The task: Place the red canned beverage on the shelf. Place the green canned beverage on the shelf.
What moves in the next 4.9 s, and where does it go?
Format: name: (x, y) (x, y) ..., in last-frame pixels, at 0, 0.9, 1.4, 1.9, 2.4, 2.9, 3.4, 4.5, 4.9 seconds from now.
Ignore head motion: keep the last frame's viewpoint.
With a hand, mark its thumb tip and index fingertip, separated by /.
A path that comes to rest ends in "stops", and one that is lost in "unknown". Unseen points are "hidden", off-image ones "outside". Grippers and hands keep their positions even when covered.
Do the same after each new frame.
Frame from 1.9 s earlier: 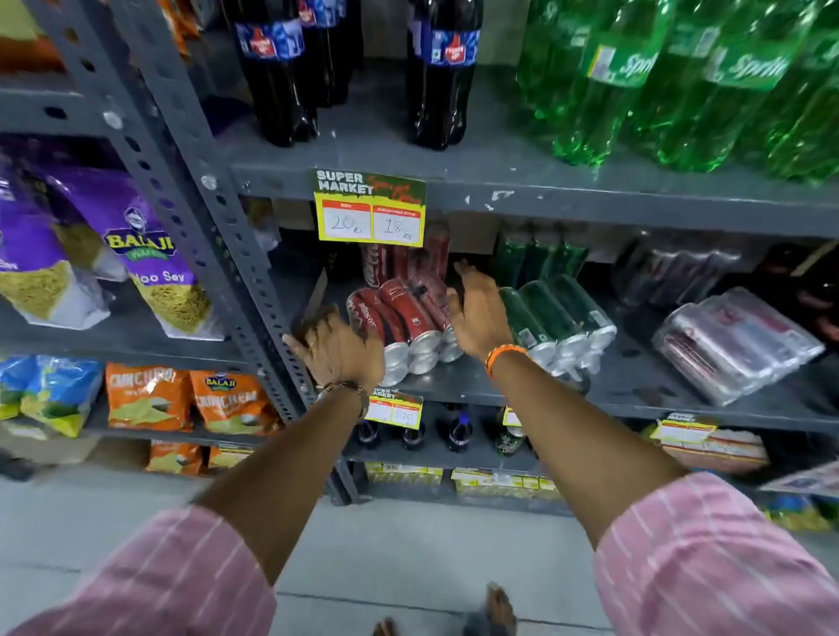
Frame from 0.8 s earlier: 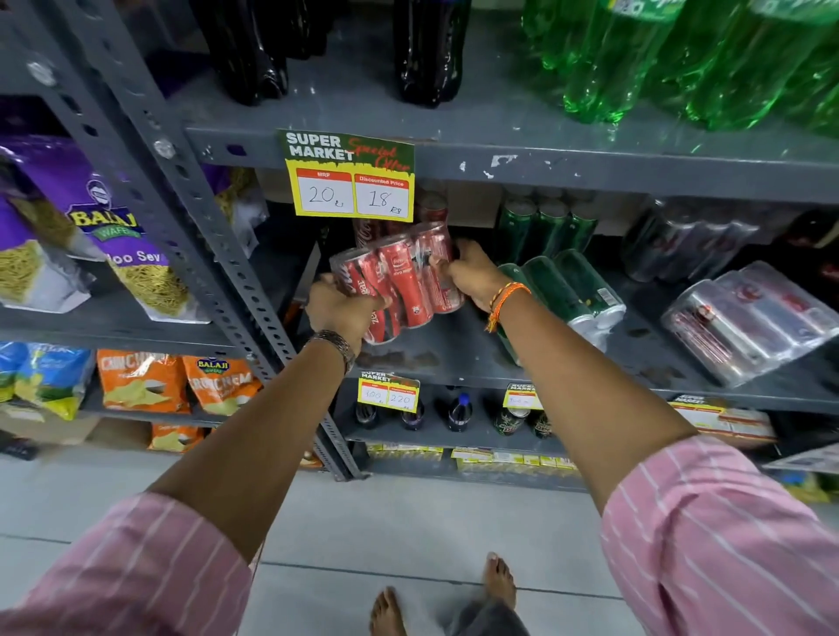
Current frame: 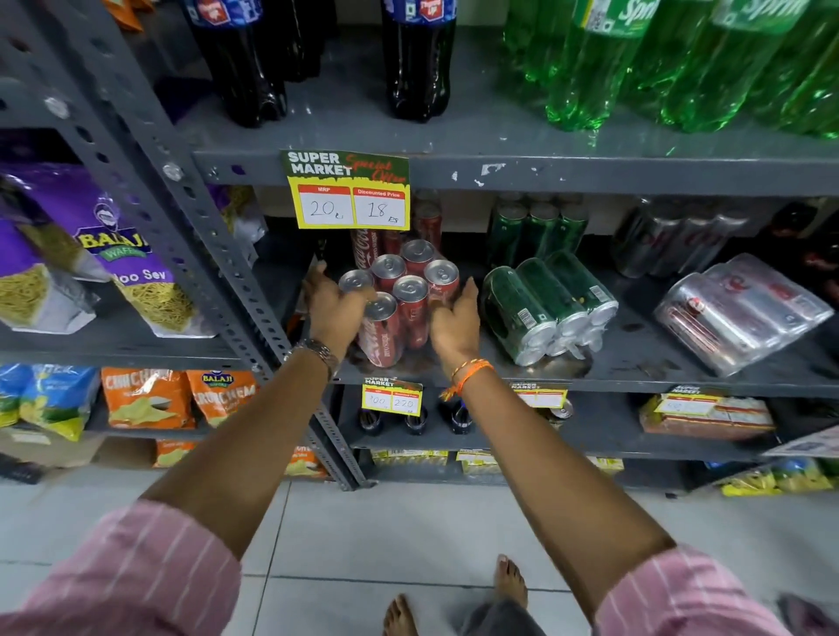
red Coca-Cola can six-pack: (397, 299) (401, 305) (401, 304) (387, 311) (361, 314) stops
green Sprite can six-pack: (548, 307) (548, 307) (548, 307) (548, 307) (548, 307) (564, 304) (582, 284) (591, 300) (585, 301)
left hand: (378, 290)/(335, 268) (381, 246)/(391, 259) (359, 243)/(371, 258) (331, 296)/(328, 291) (435, 269)/(435, 254) (536, 289)/(515, 300) (552, 290)/(528, 292) (551, 270)/(519, 264) (567, 296)/(557, 303)
right hand: (434, 297)/(466, 283) (422, 304)/(446, 297) (439, 300)/(445, 295) (436, 279)/(424, 274) (543, 249)/(548, 242) (564, 269)/(575, 288) (585, 272)/(594, 277) (616, 312)/(632, 298) (604, 277)/(599, 268)

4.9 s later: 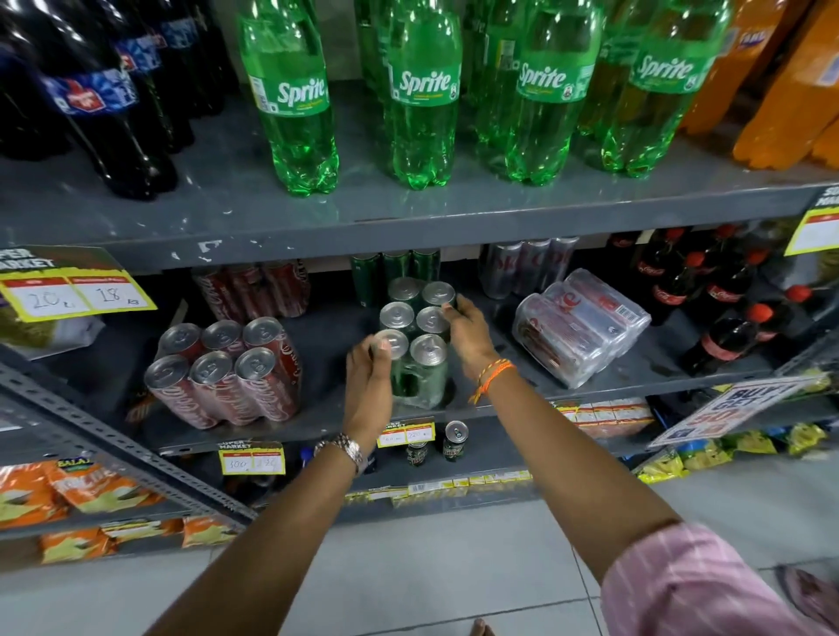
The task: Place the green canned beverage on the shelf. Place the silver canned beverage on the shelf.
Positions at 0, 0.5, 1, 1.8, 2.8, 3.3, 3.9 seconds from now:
green Sprite can six-pack: (414, 340) (419, 341) (409, 340) (396, 344) stops
silver Diet Coke can six-pack: (579, 327) (579, 327) (579, 327) (579, 327) (576, 325) (572, 308) (574, 318)
left hand: (385, 340)/(391, 344) (384, 273)/(387, 279) (355, 312)/(364, 312) (359, 341)/(331, 336) (574, 317)/(566, 320) (580, 315)/(540, 303) (584, 357)/(550, 327)
right hand: (441, 310)/(443, 300) (446, 345)/(466, 343) (454, 323)/(447, 322) (454, 298)/(450, 295) (589, 287)/(594, 297) (602, 292)/(606, 283) (615, 333)/(616, 314)

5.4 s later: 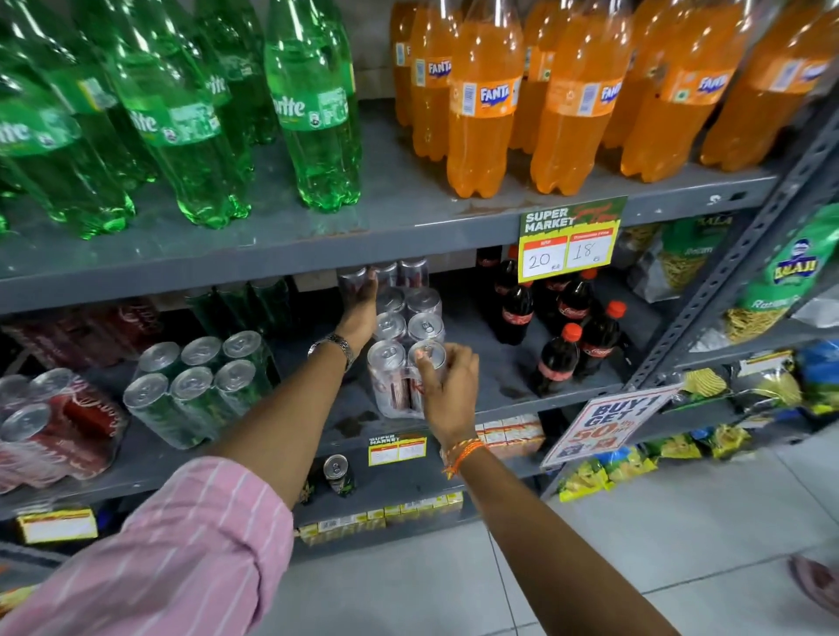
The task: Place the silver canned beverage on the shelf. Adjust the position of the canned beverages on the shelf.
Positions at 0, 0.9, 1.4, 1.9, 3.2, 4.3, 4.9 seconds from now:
red Coca-Cola can six-pack: (52, 428) (52, 428) (52, 428) (52, 428) (52, 428) (52, 428) (69, 417)
left hand: (371, 269)/(365, 275) (377, 381)/(355, 355) (389, 390)/(364, 368) (390, 399)/(366, 379) (176, 425)/(156, 397) (89, 471)/(50, 444) outside
right hand: (419, 351)/(436, 352) (465, 310)/(456, 323) (442, 366)/(446, 357) (444, 374)/(447, 364) (233, 402)/(258, 379) (187, 426)/(216, 388) (40, 457)/(68, 427)

